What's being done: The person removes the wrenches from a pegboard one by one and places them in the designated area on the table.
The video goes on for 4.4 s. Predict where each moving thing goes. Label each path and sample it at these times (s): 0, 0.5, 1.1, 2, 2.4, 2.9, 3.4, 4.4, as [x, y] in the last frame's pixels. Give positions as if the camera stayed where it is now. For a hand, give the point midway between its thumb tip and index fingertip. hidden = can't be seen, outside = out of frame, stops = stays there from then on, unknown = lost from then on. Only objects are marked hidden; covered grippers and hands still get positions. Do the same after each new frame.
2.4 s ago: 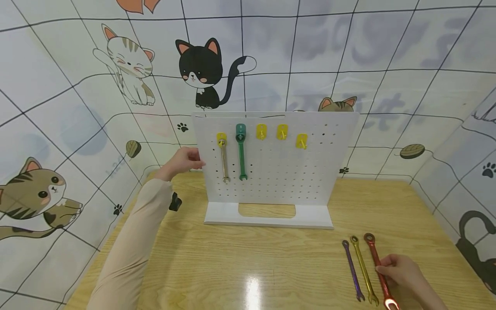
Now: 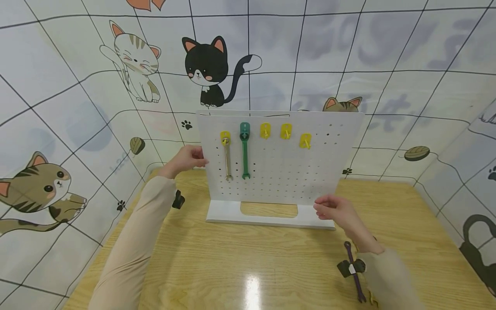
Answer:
green combination wrench: [246, 157] [246, 157] [246, 157] [246, 157] [246, 157] [243, 158] [244, 161] [244, 167]
right hand: [319, 205] [296, 195] [275, 178] [254, 161] [250, 158] [245, 164] [245, 169] [244, 174]

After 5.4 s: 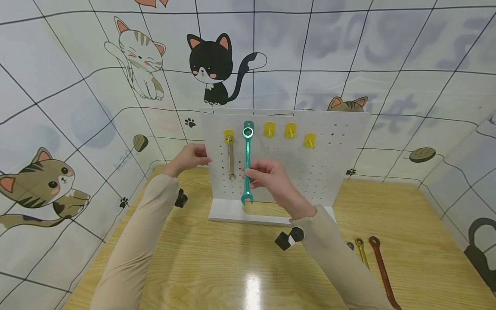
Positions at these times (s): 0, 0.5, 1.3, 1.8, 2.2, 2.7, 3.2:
green combination wrench: [248, 166] [254, 182] [268, 200] [285, 213] [299, 223] [320, 235] [343, 250]
right hand: [248, 173] [255, 188] [270, 207] [287, 219] [301, 229] [320, 240] [344, 253]

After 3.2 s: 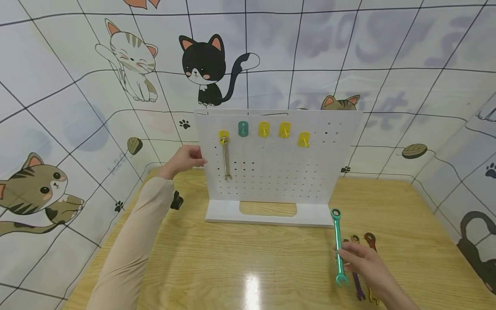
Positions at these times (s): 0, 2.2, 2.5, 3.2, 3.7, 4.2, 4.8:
green combination wrench: [339, 247] hidden hidden hidden [395, 271] stops

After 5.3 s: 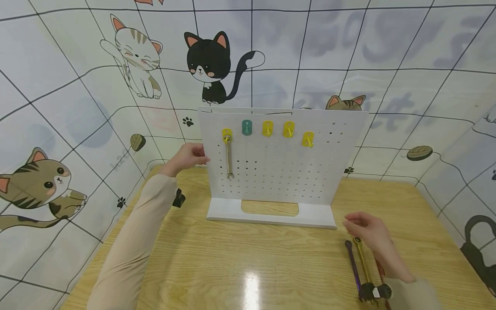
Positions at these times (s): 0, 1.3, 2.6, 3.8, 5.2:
right hand: [349, 220] [310, 195] [258, 175] [231, 150] [230, 149]

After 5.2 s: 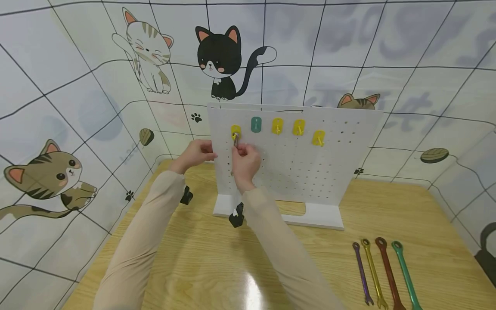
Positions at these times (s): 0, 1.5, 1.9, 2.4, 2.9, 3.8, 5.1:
silver combination wrench: [234, 155] [231, 169] [231, 170] [238, 183] [247, 196] [278, 215] [338, 239]
right hand: [238, 146] [234, 156] [234, 156] [241, 170] [250, 183] [280, 201] [337, 222]

